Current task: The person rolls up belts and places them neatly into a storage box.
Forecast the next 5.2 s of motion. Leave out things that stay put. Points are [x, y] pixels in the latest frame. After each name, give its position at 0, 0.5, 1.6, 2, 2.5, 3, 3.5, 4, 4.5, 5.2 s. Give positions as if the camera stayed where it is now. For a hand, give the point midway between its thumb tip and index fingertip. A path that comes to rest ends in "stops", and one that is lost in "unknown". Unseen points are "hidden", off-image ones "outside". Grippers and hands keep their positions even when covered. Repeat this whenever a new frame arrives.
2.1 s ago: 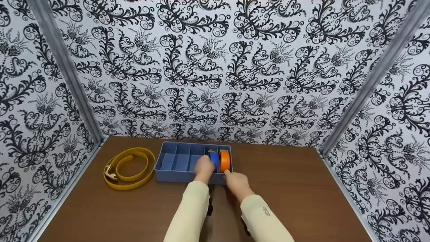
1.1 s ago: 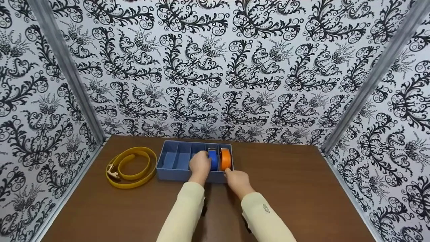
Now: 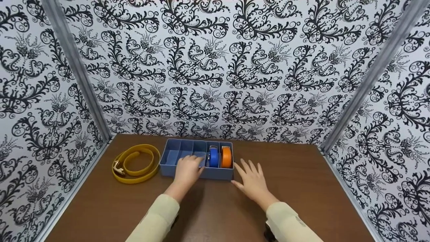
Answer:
yellow belt: [136, 164] [136, 164] [136, 162] [137, 165] [137, 170] [138, 177] [143, 184] [169, 192] [189, 195] [217, 198]
left hand: [205, 165] [183, 175] [144, 176] [143, 183] [140, 188] [148, 199] [155, 204] [174, 212] [195, 215] [222, 220]
right hand: [234, 174] [240, 182] [238, 194] [237, 197] [237, 199] [230, 204] [219, 209] [210, 213] [214, 210] [234, 194]

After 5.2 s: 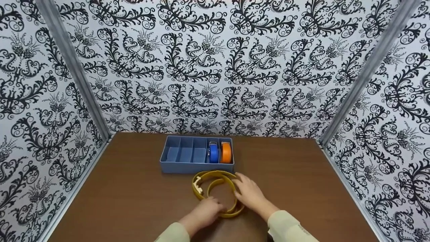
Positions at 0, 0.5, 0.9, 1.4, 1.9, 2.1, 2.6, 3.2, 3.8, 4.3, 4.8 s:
yellow belt: [218, 193] [227, 195] [230, 195] [232, 193] [233, 194] [233, 203] stops
left hand: [224, 214] [230, 215] [225, 215] [221, 214] [210, 209] [205, 207] [191, 203] [187, 202] stops
right hand: [235, 188] [243, 184] [254, 182] [261, 175] [272, 169] [279, 169] [292, 179] [294, 193] [288, 196] [285, 201] [283, 201]

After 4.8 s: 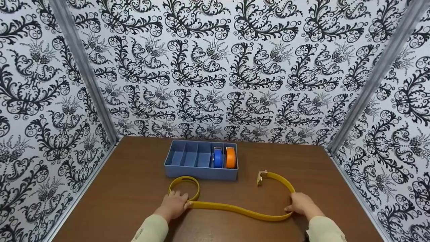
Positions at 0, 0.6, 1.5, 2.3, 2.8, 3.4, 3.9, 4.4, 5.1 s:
yellow belt: [236, 209] [236, 209] [236, 208] [242, 206] [243, 204] [244, 202] [247, 202] [243, 211] [247, 212]
left hand: [190, 203] [190, 202] [192, 203] [202, 208] [191, 210] [183, 204] unknown
right hand: [289, 209] [288, 208] [267, 191] [213, 211] [214, 212] [219, 214] [228, 216] [243, 214] [255, 214]

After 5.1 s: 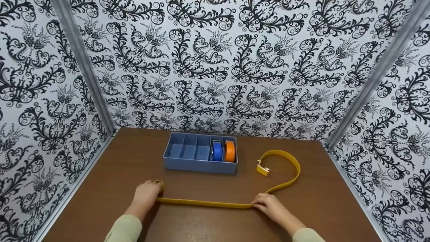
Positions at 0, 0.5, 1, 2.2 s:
yellow belt: [246, 206] [248, 202] [250, 197] [256, 194]
right hand: [253, 207] [258, 203] [260, 198] [230, 207]

